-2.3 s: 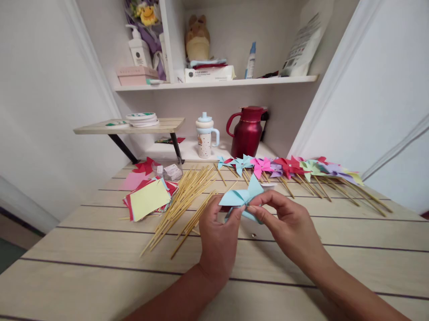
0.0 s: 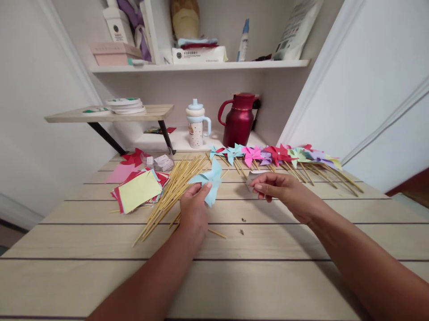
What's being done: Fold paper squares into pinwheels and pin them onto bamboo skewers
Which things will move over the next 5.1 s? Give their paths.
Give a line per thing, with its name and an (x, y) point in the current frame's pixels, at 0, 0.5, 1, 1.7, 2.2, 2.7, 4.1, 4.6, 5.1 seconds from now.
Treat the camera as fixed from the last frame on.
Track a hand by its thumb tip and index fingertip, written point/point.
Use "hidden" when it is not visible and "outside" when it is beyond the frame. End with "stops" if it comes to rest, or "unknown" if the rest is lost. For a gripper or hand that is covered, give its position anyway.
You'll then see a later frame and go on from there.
light blue paper pinwheel: (210, 181) (230, 189) (231, 192) (230, 194) (235, 197) (236, 197) (230, 195) (235, 196) (241, 191)
left hand: (216, 183)/(211, 186) (231, 189)/(230, 190) (235, 192)/(232, 194) (232, 194)/(230, 198) (237, 199)/(234, 204) (241, 200)/(239, 200) (233, 195)/(228, 197) (237, 197)/(233, 204) (229, 186)/(231, 188)
right hand: (253, 186)/(252, 189) (244, 174)/(234, 177) (237, 187)/(238, 196) (238, 184)/(239, 195) (236, 183)/(240, 196) (236, 186)/(240, 195) (238, 186)/(233, 191) (234, 194)/(234, 196) (244, 186)/(241, 187)

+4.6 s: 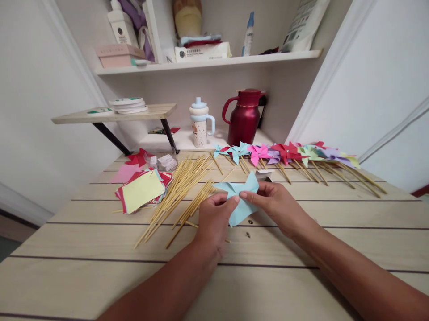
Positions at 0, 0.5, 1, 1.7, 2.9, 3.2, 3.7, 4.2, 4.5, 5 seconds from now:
light blue paper pinwheel: (240, 196) (247, 190) (243, 194) (235, 192) (240, 196) (241, 197) stops
left hand: (243, 197)/(239, 204) (234, 185)/(237, 187) (245, 196)/(242, 197) (236, 190)/(233, 194) (242, 195)/(236, 199) (243, 197)/(239, 199) (249, 200)/(245, 206) (248, 201)/(245, 211) (246, 205)/(247, 211) (244, 203)/(244, 204)
right hand: (239, 194)/(239, 195) (250, 185)/(247, 186) (244, 192)/(242, 193) (253, 188)/(250, 174) (251, 191)/(255, 199) (248, 193)/(253, 201) stops

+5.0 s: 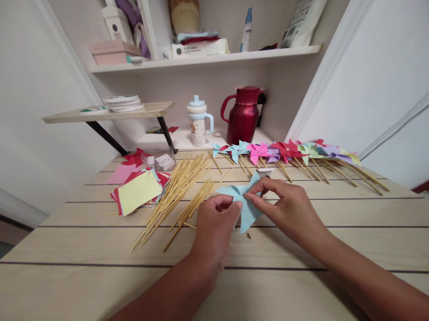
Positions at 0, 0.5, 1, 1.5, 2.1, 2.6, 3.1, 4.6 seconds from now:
light blue paper pinwheel: (243, 198) (241, 197) (239, 196) (239, 192) (246, 191) (245, 192) (245, 192) (232, 187)
left hand: (244, 203)/(243, 205) (242, 199)/(236, 202) (239, 196)/(234, 202) (239, 193)/(233, 198) (246, 199)/(240, 195) (243, 195)/(239, 198) (245, 197)/(242, 203) (231, 188)/(227, 199)
right hand: (250, 195)/(252, 201) (250, 196)/(254, 202) (251, 190)/(249, 179) (244, 194)/(237, 187) (250, 190)/(246, 191) (248, 192)/(245, 191) (249, 194)/(246, 194) (254, 182)/(252, 185)

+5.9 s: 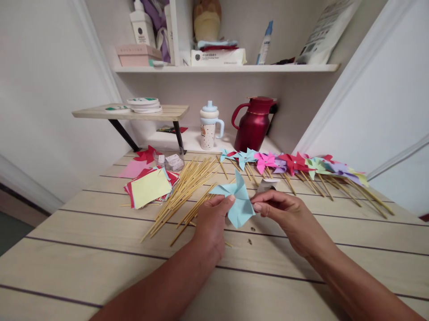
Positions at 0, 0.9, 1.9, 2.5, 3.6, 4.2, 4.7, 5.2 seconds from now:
light blue paper pinwheel: (237, 197) (233, 195) (236, 197) (237, 197) (243, 197) stops
left hand: (240, 196)/(236, 203) (231, 194)/(230, 201) (237, 196)/(237, 203) (238, 197)/(237, 203) (245, 199)/(239, 202) (247, 199)/(241, 201) (248, 201)/(244, 207) (248, 201)/(244, 211)
right hand: (253, 206)/(253, 205) (260, 204)/(260, 188) (254, 204)/(253, 207) (249, 210)/(246, 212) (252, 205)/(256, 209) (253, 205)/(258, 210) (253, 206)/(258, 212) (253, 208)/(255, 213)

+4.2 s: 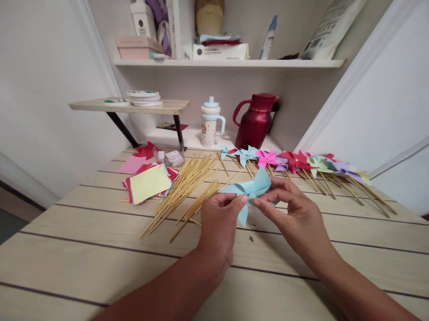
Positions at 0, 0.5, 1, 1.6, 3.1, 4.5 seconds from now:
left hand: (250, 194)/(243, 197) (251, 197)/(247, 203) (251, 197)/(247, 207) (251, 198)/(251, 206) (256, 201)/(254, 208) (252, 196)/(249, 202)
right hand: (255, 201)/(260, 207) (255, 202)/(260, 208) (255, 204)/(258, 209) (254, 201)/(256, 205) (256, 200)/(252, 198) (256, 198)/(252, 196)

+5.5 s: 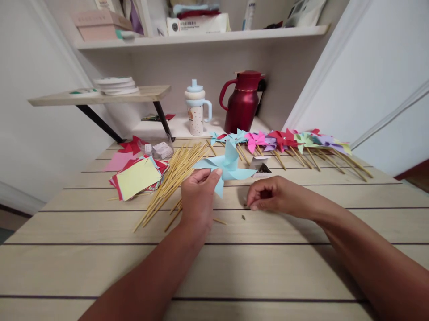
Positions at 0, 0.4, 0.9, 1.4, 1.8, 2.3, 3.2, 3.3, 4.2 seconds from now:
left hand: (225, 170)/(221, 176) (218, 168)/(216, 176) (219, 170)/(219, 177) (216, 170)/(217, 177) (216, 170)/(216, 178) (219, 171)/(217, 180) (220, 172)/(218, 180) stops
right hand: (250, 208)/(249, 209) (236, 200)/(236, 203) (252, 201)/(254, 202) (246, 214)/(240, 214) (246, 216)/(241, 217) (246, 216)/(244, 221) (245, 222)/(242, 223) (244, 222)/(242, 224) (248, 206)/(252, 213)

